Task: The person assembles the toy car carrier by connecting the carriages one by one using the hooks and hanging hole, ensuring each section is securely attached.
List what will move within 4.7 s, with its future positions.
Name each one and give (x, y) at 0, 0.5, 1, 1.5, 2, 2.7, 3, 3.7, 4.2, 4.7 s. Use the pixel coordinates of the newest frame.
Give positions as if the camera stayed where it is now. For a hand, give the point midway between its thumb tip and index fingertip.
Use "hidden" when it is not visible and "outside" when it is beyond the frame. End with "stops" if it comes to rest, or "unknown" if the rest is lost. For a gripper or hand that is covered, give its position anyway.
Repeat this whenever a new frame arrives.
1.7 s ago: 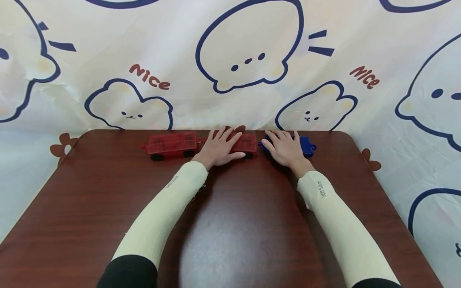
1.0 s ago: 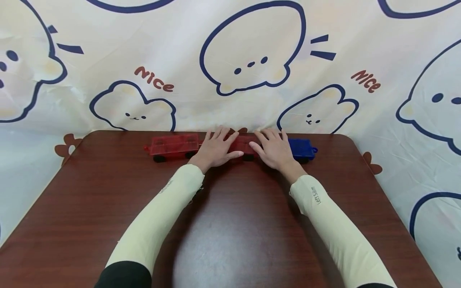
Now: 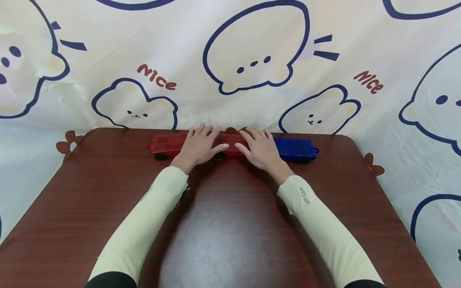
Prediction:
left hand: (220, 137) (211, 135) (204, 137) (195, 139) (186, 142) stops
right hand: (233, 138) (228, 138) (224, 141) (218, 142) (214, 144) stops

